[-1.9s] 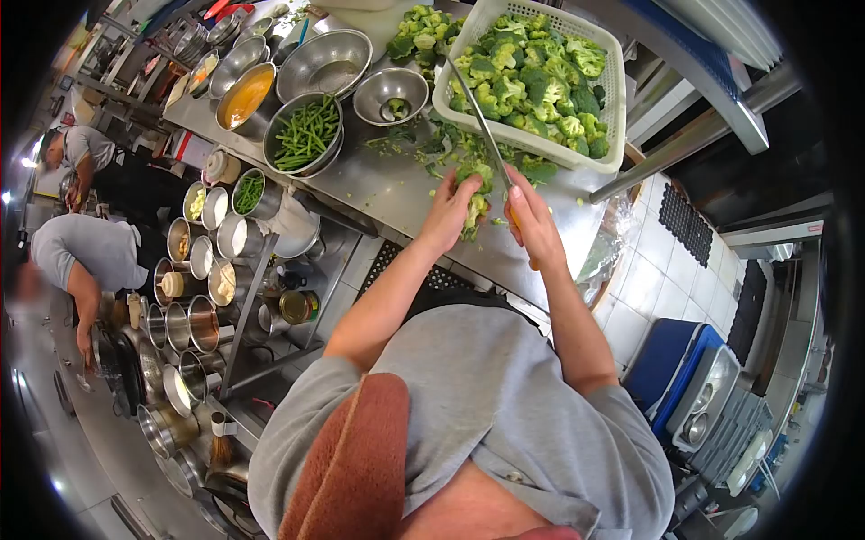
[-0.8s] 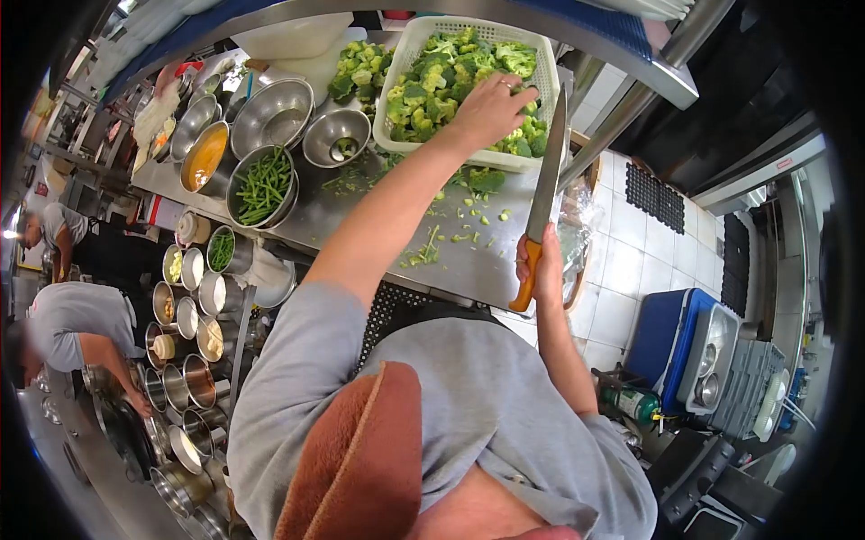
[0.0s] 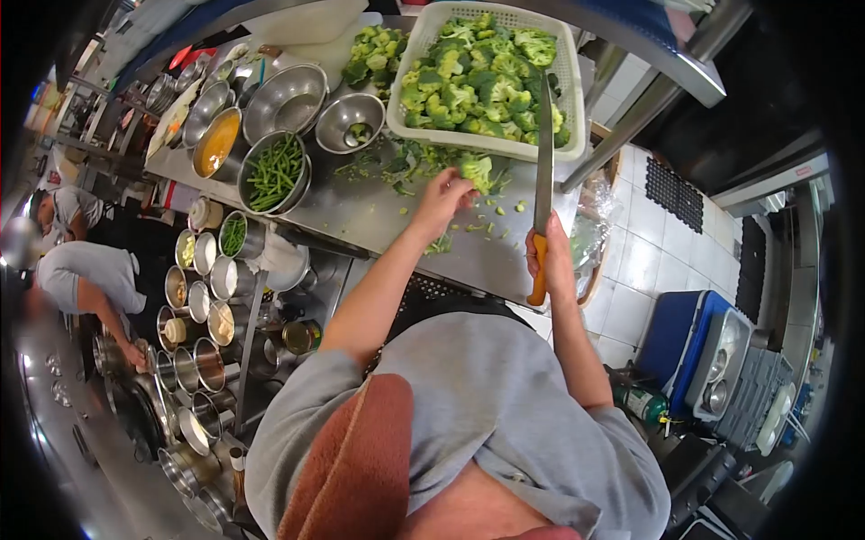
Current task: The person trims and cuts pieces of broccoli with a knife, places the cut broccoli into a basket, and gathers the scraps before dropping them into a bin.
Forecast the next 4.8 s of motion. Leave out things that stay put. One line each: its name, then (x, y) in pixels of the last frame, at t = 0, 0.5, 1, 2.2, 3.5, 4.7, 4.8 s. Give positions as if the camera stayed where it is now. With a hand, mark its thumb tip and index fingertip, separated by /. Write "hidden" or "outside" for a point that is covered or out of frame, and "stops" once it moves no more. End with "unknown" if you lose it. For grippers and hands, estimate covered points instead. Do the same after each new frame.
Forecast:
long knife with orange handle: (543, 189) (465, 177) (405, 185) (487, 156) (406, 175) (420, 152) (428, 149)
broccoli floret: (476, 171) (414, 207) (417, 223) (418, 204) (402, 198) (412, 194) (409, 193)
left hand: (469, 185)/(472, 169) (427, 213)/(420, 190) (432, 224)/(414, 211) (429, 217)/(420, 193) (411, 202)/(407, 174) (402, 204)/(413, 172) (399, 205)/(413, 172)
right hand: (554, 215)/(537, 201) (483, 212)/(474, 195) (448, 243)/(445, 200) (480, 204)/(490, 171) (431, 216)/(429, 196) (447, 185)/(443, 177) (460, 177)/(448, 172)

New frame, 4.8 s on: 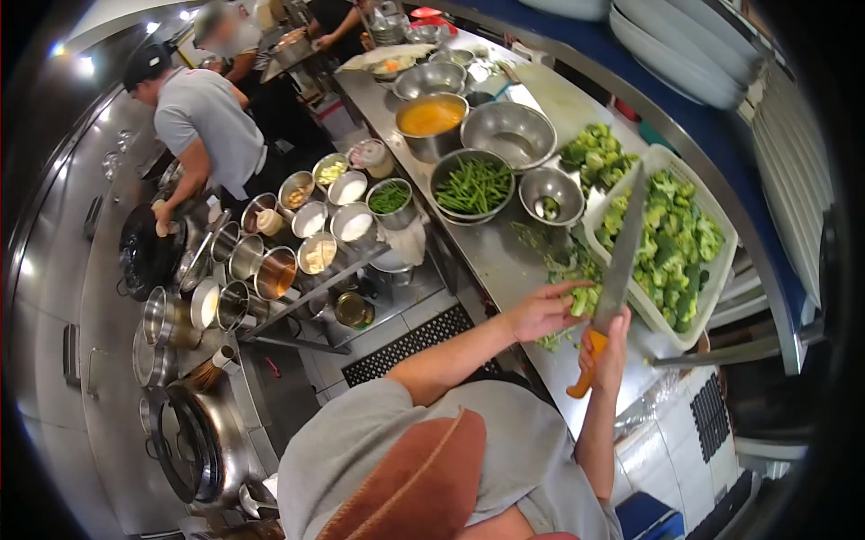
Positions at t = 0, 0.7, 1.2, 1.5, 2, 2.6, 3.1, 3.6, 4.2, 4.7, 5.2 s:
long knife with orange handle: (615, 277) (604, 290) (660, 380) (665, 386) (657, 395) (647, 400) (644, 395) (642, 385) (615, 334) (613, 334) (606, 310)
broccoli floret: (584, 298) (579, 312) (687, 240) hidden hidden hidden hidden hidden hidden hidden hidden
broccoli head with stalk: hidden hidden hidden hidden hidden hidden hidden (578, 287) (564, 267) (578, 299) (573, 303)
left hand: (569, 300)/(590, 282) (585, 300)/(593, 291) (688, 246)/(697, 236) (714, 258)/(721, 257) (676, 284)/(700, 288) (688, 275)/(714, 262) (700, 165)/(699, 179) (590, 254)/(587, 265) (560, 294)/(559, 251) (565, 303)/(567, 272) (563, 329)/(563, 293)
right hand: (623, 315)/(611, 302) (616, 327)/(604, 309) (648, 418)/(633, 401) (644, 429)/(631, 406) (646, 429)/(633, 408) (640, 428)/(628, 408) (636, 423)/(623, 404) (630, 417)/(624, 403) (599, 369)/(602, 365) (602, 372)/(596, 377) (596, 348)/(599, 343)

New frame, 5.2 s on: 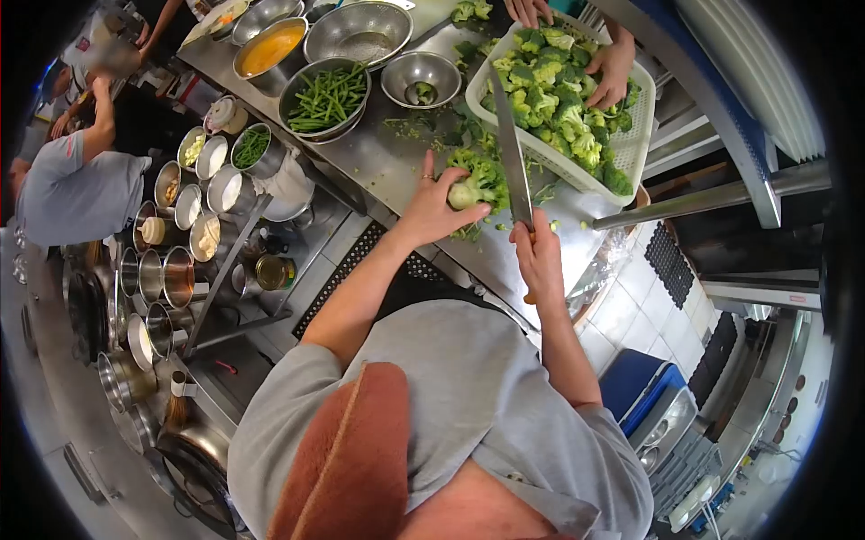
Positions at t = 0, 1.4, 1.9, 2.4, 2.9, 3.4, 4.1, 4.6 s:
long knife with orange handle: (516, 182) (538, 154) (507, 171) (496, 168) (497, 164) (512, 162) (505, 166) (482, 166)
broccoli head with stalk: (477, 184) (487, 188) (477, 180) (475, 175) (477, 174) (477, 175) (475, 168) (466, 165)
left hand: (474, 216)/(462, 177) (487, 218)/(463, 161) (482, 198)/(448, 162) (490, 192)/(456, 163) (487, 190)/(466, 152) (462, 178)/(452, 152) (451, 174)/(458, 176) (455, 167)/(460, 171)
right hand: (519, 226)/(521, 220) (539, 195)/(543, 181) (511, 215)/(514, 200) (506, 209)/(507, 194) (500, 197)/(503, 186) (516, 198)/(519, 192) (504, 209)/(506, 197) (490, 192)/(491, 172)

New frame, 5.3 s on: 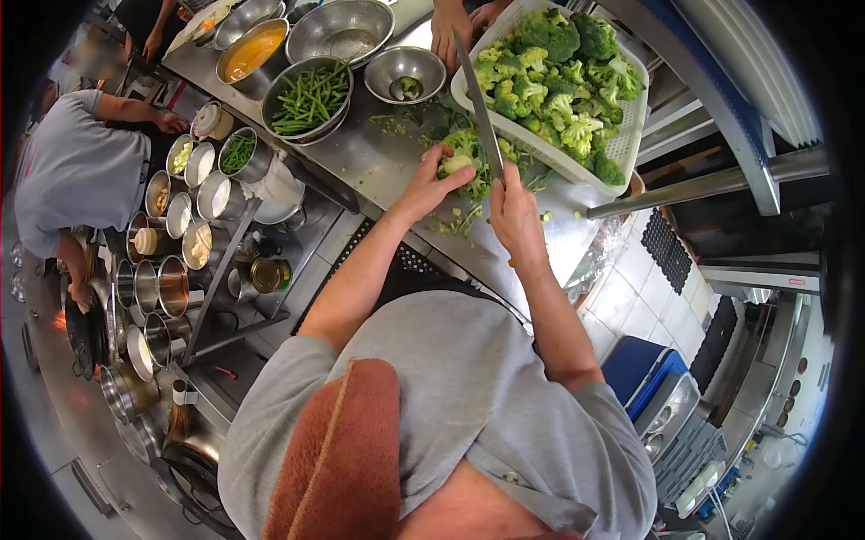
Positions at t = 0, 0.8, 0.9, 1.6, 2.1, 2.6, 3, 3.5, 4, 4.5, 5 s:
long knife with orange handle: (489, 142) (508, 160) (504, 160) (501, 146) (492, 157) (469, 161) (475, 149) (474, 146) (461, 147) (499, 140) (469, 162)
broccoli head with stalk: (464, 158) (469, 159) (468, 164) (465, 169) (468, 175) (460, 172) (461, 163) (457, 162) (455, 168) (460, 168) (460, 182)
left hand: (471, 171)/(453, 153) (474, 184)/(451, 160) (462, 200)/(447, 164) (455, 204)/(448, 161) (456, 202)/(462, 171) (459, 189)/(451, 162) (463, 180)/(450, 157) (456, 178)/(441, 154) (456, 184)/(443, 159) (455, 190)/(448, 163) (465, 196)/(453, 168)
right hand: (497, 185)/(500, 166) (510, 201)/(514, 181) (508, 203)/(512, 184) (503, 184)/(507, 164) (501, 202)/(504, 180) (481, 190)/(479, 165) (481, 183)/(483, 165) (488, 184)/(487, 161) (476, 181)/(475, 163) (509, 185)/(509, 169) (483, 195)/(483, 175)

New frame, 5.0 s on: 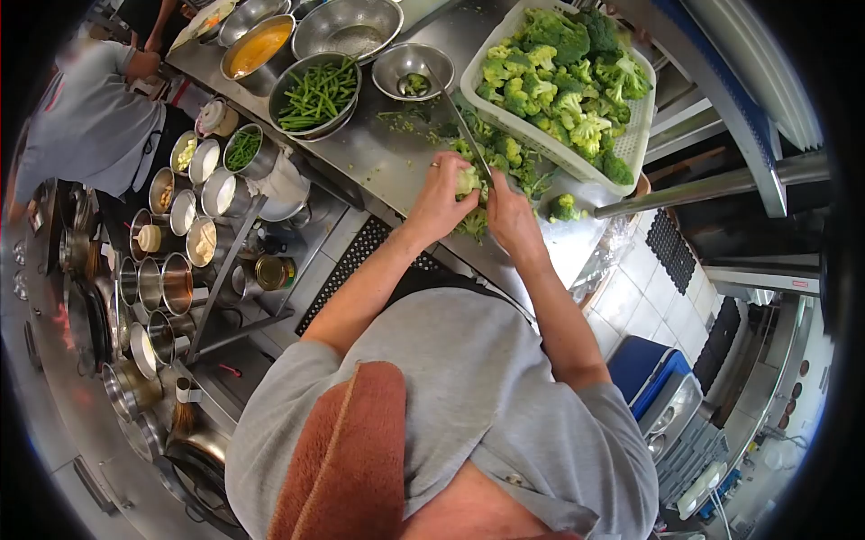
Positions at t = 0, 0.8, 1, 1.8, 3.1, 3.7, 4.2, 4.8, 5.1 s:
long knife with orange handle: (478, 159) (482, 139) (477, 157) (517, 164) (474, 215) (448, 198) (473, 184) (550, 242) (563, 266)
broccoli head with stalk: (469, 180) (471, 170) (474, 180) (469, 173) (469, 173) (469, 173) (469, 173) (495, 175) (513, 176)
large broccoli chunk: hidden hidden hidden (462, 145) (434, 166) (437, 163) (424, 150) (415, 149) (415, 149)
left hand: (474, 194)/(463, 166) (451, 189)/(472, 177) (454, 190)/(473, 178) (465, 149)/(457, 123) (439, 154)/(425, 143) (451, 160)/(444, 142) (407, 125)/(413, 124) (475, 178)/(498, 160) (483, 181)/(512, 156)
right hand: (492, 193)/(492, 173) (492, 185)/(492, 161) (492, 190)/(487, 166) (523, 207)/(529, 184) (491, 264)/(494, 246) (448, 227)/(456, 214) (475, 219)/(482, 207) (548, 287)/(555, 277) (566, 304)/(570, 291)

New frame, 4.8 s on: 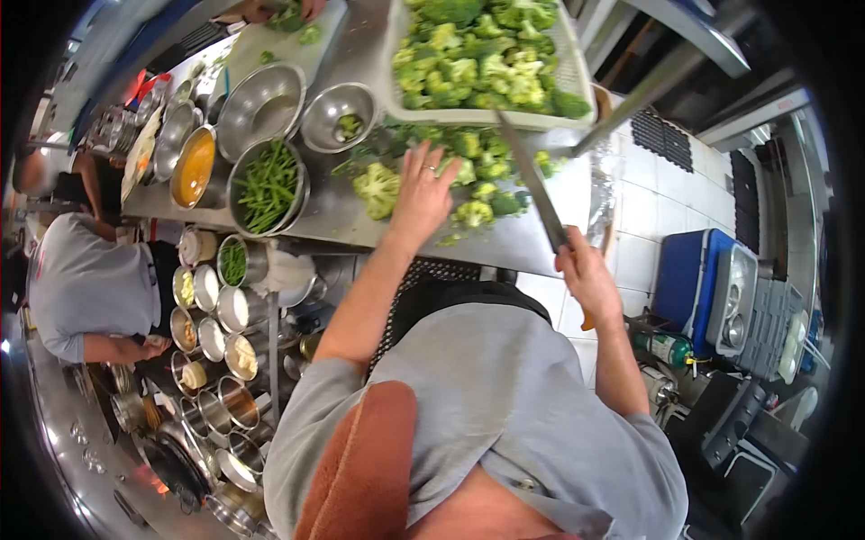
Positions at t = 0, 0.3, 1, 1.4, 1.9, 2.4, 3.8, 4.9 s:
long knife with orange handle: (543, 209) (566, 224) (563, 223) (525, 209) (469, 207) (474, 204) (463, 142) (525, 135)
large broccoli chunk: (377, 189) (377, 189) (377, 189) (389, 178) (394, 187) (404, 206) stops
small broccoli floret: hidden hidden hidden hidden hidden (381, 176) (399, 207) (443, 51)
left hand: (445, 187)/(456, 159) (451, 192)/(464, 155) (558, 196)/(560, 184) (408, 202)/(393, 178) (405, 200)/(394, 180) (367, 173)/(381, 170) (387, 216)/(387, 211) (434, 38)/(422, 45)
right hand: (562, 251)/(563, 239) (586, 257)/(585, 243) (586, 254)/(581, 237) (556, 247)/(552, 233) (498, 237)/(496, 225) (505, 236)/(500, 225) (490, 171)/(477, 155) (542, 174)/(513, 162)

